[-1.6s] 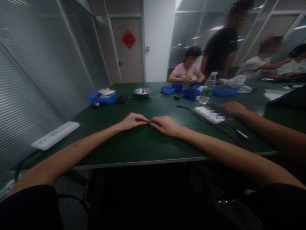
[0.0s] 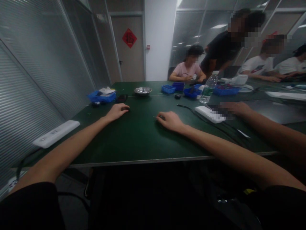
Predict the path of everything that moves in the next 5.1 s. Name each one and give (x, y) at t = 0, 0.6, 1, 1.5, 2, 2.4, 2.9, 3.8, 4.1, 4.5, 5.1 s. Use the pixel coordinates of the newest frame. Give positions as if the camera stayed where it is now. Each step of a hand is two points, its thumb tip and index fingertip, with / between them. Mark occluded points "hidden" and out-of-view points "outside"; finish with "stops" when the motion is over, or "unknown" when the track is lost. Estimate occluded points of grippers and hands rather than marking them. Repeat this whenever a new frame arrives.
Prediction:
small black plastic part: (128, 109) (111, 107) hidden hidden hidden hidden hidden hidden hidden hidden hidden
small black plastic part: hidden hidden (123, 109) (149, 122) (149, 122) (149, 122) (149, 122) (142, 116) (115, 109) (107, 107) hidden
left hand: (129, 111)/(130, 109) (112, 108)/(112, 108) (123, 110)/(125, 110) (148, 123)/(150, 121) (148, 123)/(151, 121) (148, 123)/(150, 121) (147, 122)/(151, 121) (141, 116)/(142, 115) (117, 109)/(116, 108) (109, 108)/(107, 107) unknown
right hand: (158, 118)/(158, 118) (157, 119)/(158, 119) (157, 120)/(156, 120) (154, 123)/(153, 122) (155, 124)/(154, 123) (156, 124)/(155, 123) (155, 124)/(154, 123) (157, 121)/(157, 121) stops

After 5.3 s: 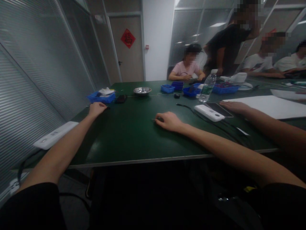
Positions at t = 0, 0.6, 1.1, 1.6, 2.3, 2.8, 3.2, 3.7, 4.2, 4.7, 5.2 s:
small black plastic part: (108, 108) (108, 107) (113, 108) (147, 121) (147, 122) (148, 121) (148, 122) (146, 122) (156, 127) (129, 112) (106, 109)
left hand: (107, 108)/(106, 107) (106, 109)/(106, 107) (113, 109)/(113, 109) (145, 123)/(147, 120) (145, 122)/(147, 122) (145, 123)/(148, 122) (146, 124)/(149, 122) (145, 123)/(148, 120) (154, 129)/(158, 127) (128, 113)/(130, 110) (108, 110)/(108, 107)
right hand: (156, 121)/(157, 121) (156, 121)/(157, 121) (156, 121)/(156, 121) (155, 123)/(154, 122) (154, 124)/(153, 123) (152, 125)/(151, 123) (150, 124)/(150, 123) (155, 120)/(155, 120) (157, 118)/(158, 118) stops

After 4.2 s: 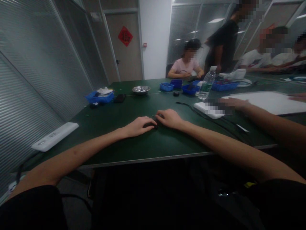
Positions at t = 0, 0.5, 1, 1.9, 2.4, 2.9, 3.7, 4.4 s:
thin metal hand tool: (156, 115) (157, 115) (156, 116) (156, 116) (154, 118) (152, 123) (151, 123) (152, 119)
small black plastic part: (155, 126) (128, 111) (105, 108) hidden hidden hidden hidden hidden
small black plastic part: hidden hidden hidden (104, 108) (128, 114) (148, 125) (147, 125) (148, 122)
left hand: (153, 128)/(158, 126) (127, 112)/(129, 110) (107, 110)/(106, 107) (104, 109)/(106, 106) (127, 116)/(129, 113) (146, 128)/(147, 124) (146, 127)/(146, 123) (146, 125)/(148, 120)
right hand: (157, 117)/(157, 117) (157, 117)/(157, 117) (157, 117)/(157, 117) (156, 118)/(157, 118) (155, 120)/(155, 119) (154, 126)/(152, 125) (153, 126)/(152, 125) (154, 121)/(153, 121)

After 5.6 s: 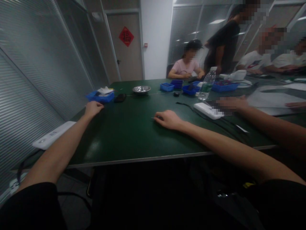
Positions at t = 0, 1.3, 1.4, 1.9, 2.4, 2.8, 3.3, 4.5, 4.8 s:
small black plastic part: hidden (149, 122) (148, 121) (148, 121) (149, 121) (148, 122) (148, 121) (133, 112) (108, 108)
left hand: (103, 108)/(103, 107) (147, 123)/(149, 120) (147, 122)/(149, 120) (146, 122)/(148, 120) (147, 122)/(149, 121) (147, 123)/(150, 122) (147, 123)/(150, 120) (132, 114)/(135, 110) (110, 109)/(110, 107)
right hand: (156, 119)/(156, 119) (154, 123)/(152, 122) (155, 122)/(154, 121) (155, 123)/(153, 122) (153, 124)/(152, 123) (151, 123)/(151, 123) (154, 120)/(155, 120) (157, 117)/(158, 117) (157, 117)/(158, 117)

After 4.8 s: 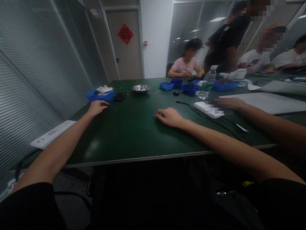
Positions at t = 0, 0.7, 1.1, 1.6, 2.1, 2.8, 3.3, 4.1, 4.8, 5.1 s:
thin metal hand tool: (157, 114) (157, 114) (156, 114) (154, 116) (152, 119) (153, 119) (152, 119) (152, 119) (152, 117) (157, 114)
small black plastic part: hidden hidden (104, 107) (127, 112) (147, 122) (148, 122) (149, 122) (147, 121) (150, 122) (150, 122)
left hand: (109, 108)/(110, 106) (105, 108)/(103, 108) (107, 108)/(105, 107) (127, 114)/(128, 111) (146, 123)/(148, 121) (147, 123)/(148, 121) (147, 123)/(149, 121) (145, 122)/(149, 119) (148, 124)/(152, 118) (149, 124)/(153, 116)
right hand: (157, 116)/(158, 116) (157, 116)/(158, 116) (157, 116)/(157, 116) (155, 119)/(155, 118) (154, 123)/(152, 122) (155, 124)/(154, 123) (152, 123)/(153, 122) (155, 123)/(155, 122) (153, 121)/(153, 120) (158, 116)/(158, 116)

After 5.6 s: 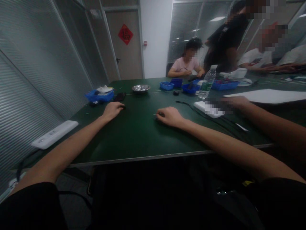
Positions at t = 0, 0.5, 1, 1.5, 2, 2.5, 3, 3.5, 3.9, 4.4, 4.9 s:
thin metal hand tool: (157, 114) (157, 114) (157, 114) (157, 115) (157, 116) (153, 118) (152, 119) (151, 119) (150, 117) (153, 117) (153, 117)
small black plastic part: (124, 107) (118, 106) hidden hidden hidden hidden hidden hidden hidden hidden hidden
small black plastic part: hidden hidden hidden hidden (119, 107) (137, 114) (147, 119) (147, 120) (147, 119) (140, 114) (103, 106)
left hand: (123, 109)/(126, 106) (117, 107)/(120, 106) (119, 106)/(121, 106) (119, 107)/(120, 105) (119, 108)/(119, 106) (135, 115)/(136, 112) (145, 120)/(147, 119) (145, 121)/(148, 120) (145, 122)/(149, 117) (138, 116)/(140, 114) (104, 107)/(102, 106)
right hand: (157, 116)/(158, 116) (157, 116)/(158, 116) (157, 117)/(158, 116) (157, 117)/(158, 117) (157, 118)/(157, 117) (155, 120)/(154, 119) (153, 123)/(152, 120) (152, 122)/(151, 121) (151, 120)/(151, 119) (154, 119)/(154, 118) (154, 119)/(154, 119)

